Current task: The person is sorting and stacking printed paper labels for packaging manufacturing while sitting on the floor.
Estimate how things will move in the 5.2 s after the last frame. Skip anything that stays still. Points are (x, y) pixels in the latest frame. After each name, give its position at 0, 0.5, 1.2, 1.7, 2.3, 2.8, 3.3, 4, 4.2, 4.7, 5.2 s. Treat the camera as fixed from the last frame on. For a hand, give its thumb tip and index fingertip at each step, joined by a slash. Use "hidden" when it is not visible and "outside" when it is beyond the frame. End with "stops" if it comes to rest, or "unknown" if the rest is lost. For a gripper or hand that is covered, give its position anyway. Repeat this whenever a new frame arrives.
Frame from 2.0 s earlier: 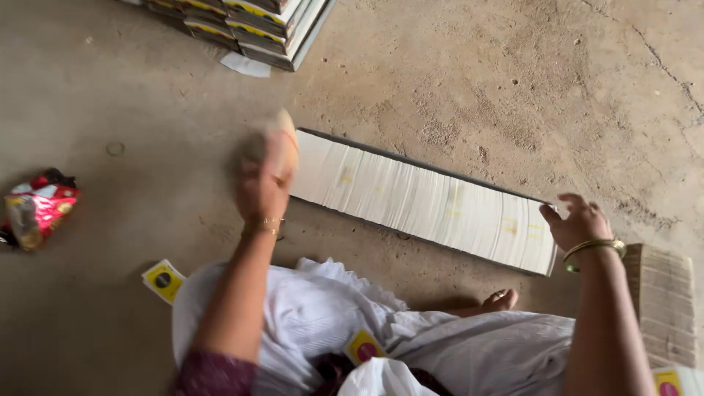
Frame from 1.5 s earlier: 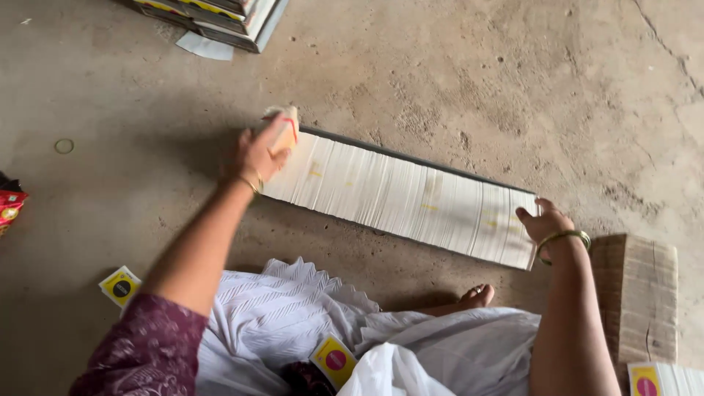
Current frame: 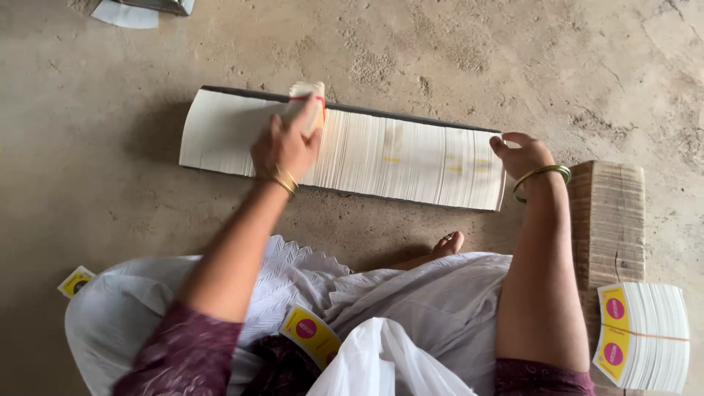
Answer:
rubber-banded bundle of worn labels: (306, 110) (307, 51) (366, 80) (413, 117) (437, 81) (459, 163) (521, 134) (544, 98) (516, 123) (536, 122) (564, 157)
left hand: (312, 123)/(305, 84) (328, 94)/(311, 52) (372, 101)/(358, 65) (415, 133)/(412, 92) (436, 124)/(434, 86) (455, 173)/(465, 138) (507, 174)/(525, 136) (530, 127)/(540, 95) (520, 124)/(537, 92) (527, 147)/(539, 115) (537, 189)/(561, 155)
right hand: (490, 139)/(504, 135) (487, 135)/(498, 133) (552, 126)/(552, 119) (575, 129)/(568, 121) (645, 140)/(636, 131) (645, 141)/(631, 132) (664, 150)/(647, 140) (663, 151)/(648, 138) (673, 151)/(658, 139) (662, 146)/(647, 132) (697, 167)/(688, 153)

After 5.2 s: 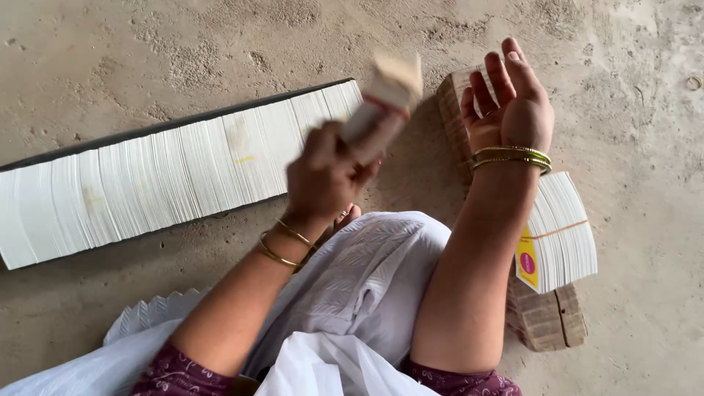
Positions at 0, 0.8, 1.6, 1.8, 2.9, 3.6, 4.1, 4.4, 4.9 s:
rubber-banded bundle of worn labels: (382, 108) (94, 238) outside outside (52, 182) (140, 161) (124, 166) (130, 164) (137, 190)
left hand: (377, 150)/(376, 109) (103, 237)/(64, 213) outside (26, 264)/outside (107, 195)/(61, 164) (180, 183)/(140, 155) (148, 170)/(110, 137) (155, 177)/(121, 147) (150, 204)/(111, 165)
right hand: (511, 55)/(506, 39) (459, 42)/(452, 28) (360, 100)/(371, 93) (355, 99)/(365, 92) (335, 93)/(341, 87) (335, 89)/(343, 83) (335, 84)/(341, 78) stops

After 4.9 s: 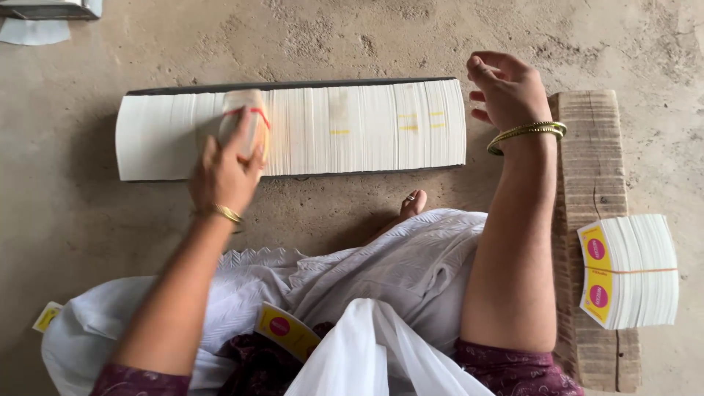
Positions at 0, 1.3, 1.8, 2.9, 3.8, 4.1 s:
rubber-banded bundle of worn labels: (246, 126) (402, 110) (349, 51) outside stops
long gray tray filled with labels: (292, 130) (292, 130) (292, 130) (262, 129) (264, 126) (256, 129)
left hand: (249, 144)/(229, 98) (408, 131)/(407, 96) (346, 84)/(337, 36) (99, 132)/(101, 144) (106, 144)/(101, 149) (243, 134)/(221, 102)
right hand: (470, 61)/(471, 58) (515, 52)/(509, 42) (492, 63)/(499, 52) (457, 78)/(457, 102) (424, 97)/(439, 105) (416, 93)/(439, 92)

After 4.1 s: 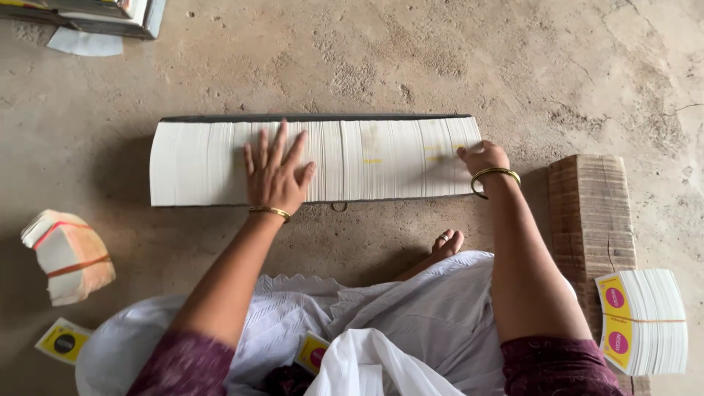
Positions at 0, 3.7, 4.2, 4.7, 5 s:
stack of yellow and pink labels: (315, 354) (280, 239) (268, 290) (252, 356) outside
right hand: (458, 151)/(476, 154) (262, 204)/(254, 221) unknown

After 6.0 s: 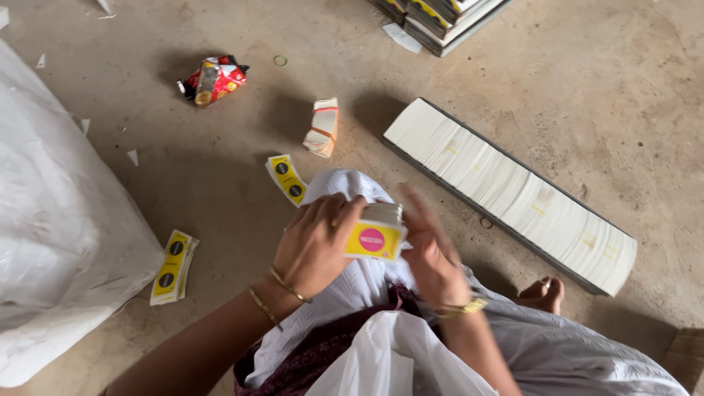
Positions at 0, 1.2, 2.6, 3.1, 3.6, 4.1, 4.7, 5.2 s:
stack of yellow and pink labels: (372, 231) (351, 230) (388, 208) (389, 212) (383, 212) (386, 212) (365, 216) (353, 220)
stack of yellow and pink labels: hidden hidden outside outside outside outside (370, 287) (367, 299)
left hand: (354, 241)/(364, 196) (312, 235)/(318, 199) outside outside outside outside (345, 306)/(343, 264) (336, 304)/(354, 278)
right hand: (425, 245)/(396, 187) (341, 249)/(366, 204) (390, 231)/(417, 187) (390, 237)/(416, 190) (386, 236)/(412, 190) (390, 239)/(416, 189) (367, 243)/(388, 192) (355, 250)/(377, 197)

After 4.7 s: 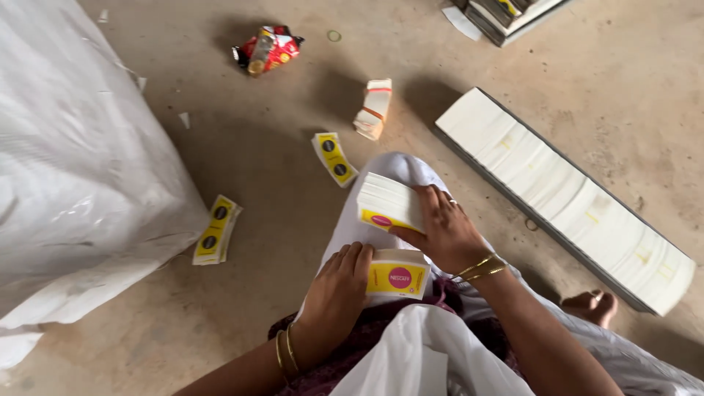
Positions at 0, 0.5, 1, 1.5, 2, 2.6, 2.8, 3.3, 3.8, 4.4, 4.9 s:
stack of yellow and pink labels: (392, 205) (380, 208) (384, 207) (395, 201) (407, 223) (382, 215) (383, 218) (388, 219) (399, 227) (409, 222) (400, 225)
stack of yellow and pink labels: (394, 275) (392, 287) (402, 260) hidden hidden hidden hidden hidden hidden hidden hidden
loose yellow and pink label with white back: outside outside outside outside outside (369, 268) (388, 276) (369, 250) hidden hidden hidden
left hand: (366, 292)/(368, 250) (360, 289)/(380, 265) (370, 247)/(387, 225) (385, 242)/(401, 224) outside (331, 270)/(319, 271) (362, 270)/(354, 266) (370, 249)/(357, 235) (313, 217)/(276, 170) outside outside
right hand: (392, 232)/(417, 182) (380, 238)/(406, 186) (394, 237)/(412, 199) (396, 257)/(430, 172) (408, 262)/(435, 181) (404, 260)/(421, 185) (386, 266)/(412, 182) (386, 270)/(415, 182) (417, 267)/(422, 187) (424, 266)/(441, 182) (418, 266)/(433, 186)

